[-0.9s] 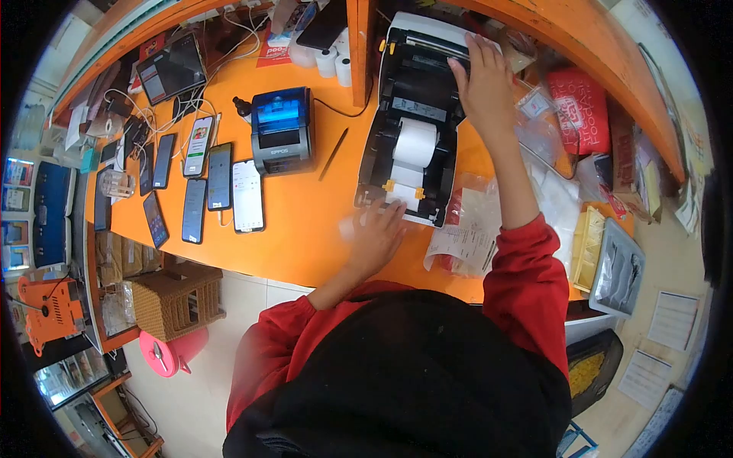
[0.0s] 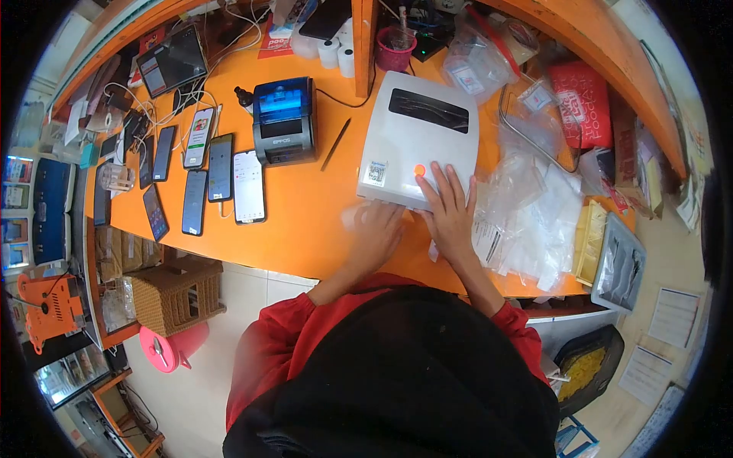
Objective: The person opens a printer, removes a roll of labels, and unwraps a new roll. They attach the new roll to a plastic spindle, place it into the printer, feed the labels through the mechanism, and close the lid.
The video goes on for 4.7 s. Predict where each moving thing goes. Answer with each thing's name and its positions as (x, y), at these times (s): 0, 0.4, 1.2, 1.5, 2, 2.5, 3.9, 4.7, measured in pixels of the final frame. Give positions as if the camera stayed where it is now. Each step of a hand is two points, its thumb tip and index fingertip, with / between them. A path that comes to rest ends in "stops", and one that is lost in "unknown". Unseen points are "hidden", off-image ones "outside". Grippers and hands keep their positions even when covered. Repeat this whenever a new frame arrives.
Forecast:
small used-up label roll: (355, 216) (355, 216) (355, 216) (355, 216) (355, 216) (355, 216) (355, 216) (370, 229)
clear plastic bag with printed shipping label: (483, 238) (483, 238) (483, 238) (483, 238) (483, 238) (483, 238) (483, 238) (468, 244)
left hand: (400, 230)/(403, 203) (384, 211)/(390, 193) (394, 169)/(390, 133) (392, 167)/(386, 132) (404, 136)/(394, 105) (403, 135)/(394, 106) (401, 135)/(394, 105) (371, 237)/(362, 220)
right hand: (422, 211)/(421, 178) (425, 208)/(424, 175) (420, 210)/(422, 182) (438, 209)/(447, 181) (418, 167)/(442, 135) (416, 173)/(443, 135) (428, 170)/(456, 133) (460, 229)/(467, 215)

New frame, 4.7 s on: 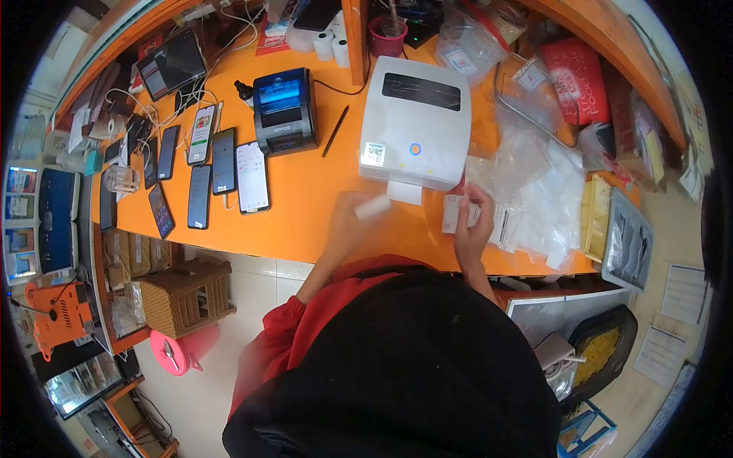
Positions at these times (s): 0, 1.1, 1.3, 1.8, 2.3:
small used-up label roll: (372, 207) (378, 233) (368, 227) (371, 198) (367, 198)
left hand: (375, 217)/(364, 200) (392, 239)/(384, 232) (390, 228)/(383, 226) (395, 194)/(387, 198) (393, 196)/(386, 204)
right hand: (463, 201)/(469, 187) (410, 194)/(402, 197) (406, 197)/(399, 196) (406, 200)/(401, 197) (408, 201)/(401, 202)

